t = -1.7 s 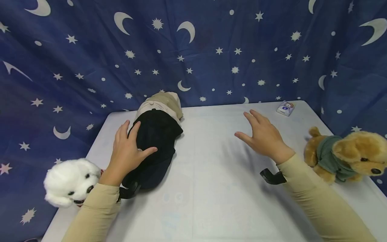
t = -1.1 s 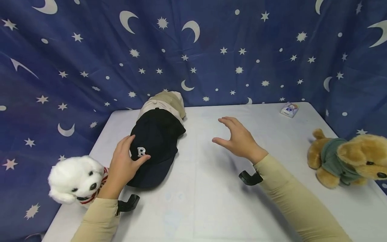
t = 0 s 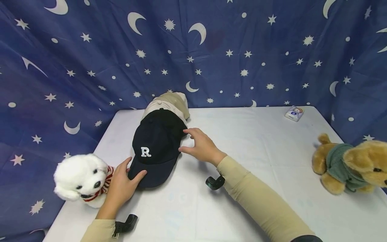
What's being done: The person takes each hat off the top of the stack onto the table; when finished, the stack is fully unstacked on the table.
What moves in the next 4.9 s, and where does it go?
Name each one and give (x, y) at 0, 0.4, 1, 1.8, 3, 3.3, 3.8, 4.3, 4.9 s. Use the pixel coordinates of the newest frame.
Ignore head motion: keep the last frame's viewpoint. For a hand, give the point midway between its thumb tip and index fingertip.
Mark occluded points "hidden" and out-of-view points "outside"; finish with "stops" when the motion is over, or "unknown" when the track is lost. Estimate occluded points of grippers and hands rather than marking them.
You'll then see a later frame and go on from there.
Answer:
navy cap with white R: (154, 151) (154, 152) (153, 152) (155, 148) (181, 137) (195, 133) (218, 126) (241, 122) (256, 117)
left hand: (137, 163) (135, 167) (136, 170) (140, 169) (164, 158) (177, 155) (200, 149) (223, 144) (242, 137)
right hand: (181, 140) (171, 141) (163, 144) (166, 140) (197, 128) (211, 125) (234, 120) (256, 115) (271, 108)

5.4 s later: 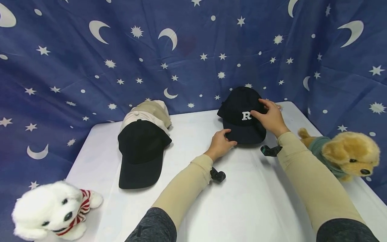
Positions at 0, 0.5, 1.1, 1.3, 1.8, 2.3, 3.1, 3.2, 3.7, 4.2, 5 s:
navy cap with white R: (242, 116) (241, 116) (243, 116) (244, 115) (248, 113) stops
left hand: (232, 136) (232, 134) (234, 132) (234, 131) (241, 131) (244, 129) (229, 123) (225, 123) (195, 126) (160, 139) (129, 155)
right hand: (255, 105) (253, 106) (254, 107) (254, 110) (259, 114) (261, 117) (260, 115) (259, 114) (242, 117) (212, 125) (175, 138)

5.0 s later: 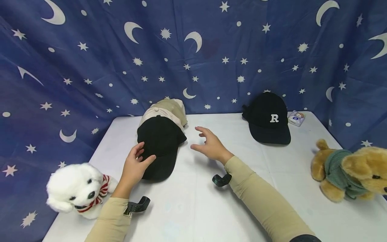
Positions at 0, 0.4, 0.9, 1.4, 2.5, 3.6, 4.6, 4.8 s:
plain black cap: (159, 146) (159, 146) (158, 147) (158, 146) (158, 147) (160, 148) (166, 151) (168, 152)
left hand: (148, 148) (145, 155) (144, 157) (144, 157) (145, 154) (146, 155) (149, 156) (151, 157)
right hand: (192, 136) (178, 141) (171, 145) (170, 146) (169, 147) (176, 135) (183, 137) (184, 136)

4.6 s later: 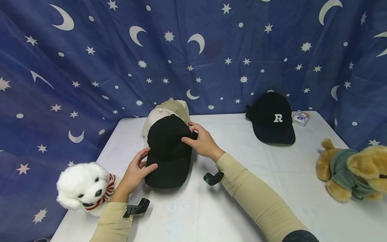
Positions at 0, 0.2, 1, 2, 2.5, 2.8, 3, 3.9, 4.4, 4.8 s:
plain black cap: (170, 151) (172, 151) (180, 155) (193, 153) (198, 146) (202, 144) (205, 143) (222, 136) (230, 133) (231, 131)
left hand: (153, 156) (155, 157) (162, 159) (174, 159) (178, 161) (182, 160) (185, 159) (205, 153) (214, 149) (216, 146)
right hand: (187, 137) (188, 136) (192, 126) (204, 122) (210, 117) (214, 115) (216, 114) (230, 108) (236, 105) (239, 103)

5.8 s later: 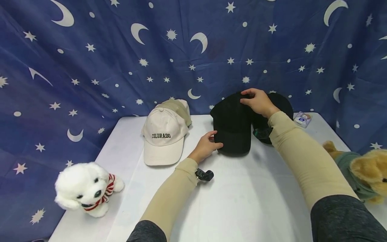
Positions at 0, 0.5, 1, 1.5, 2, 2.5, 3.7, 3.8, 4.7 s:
left hand: (219, 137) (219, 135) (219, 134) (218, 134) (219, 135) (221, 135) (197, 136) (194, 136) (155, 141)
right hand: (240, 97) (238, 95) (236, 95) (236, 96) (235, 97) (238, 101) (237, 113) (235, 113) (206, 122)

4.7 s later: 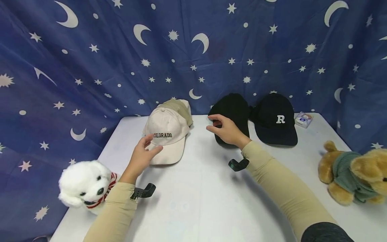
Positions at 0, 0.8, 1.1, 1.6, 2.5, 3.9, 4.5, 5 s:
cream COLORADO cap: (165, 135) (165, 135) (164, 135) (164, 136) (164, 139) (185, 131) (196, 131) (207, 131)
left hand: (157, 140) (149, 145) (150, 146) (152, 146) (153, 149) (171, 145) (180, 146) (191, 148)
right hand: (207, 122) (182, 128) (178, 129) (175, 130) (174, 134) (198, 121) (208, 121) (220, 122)

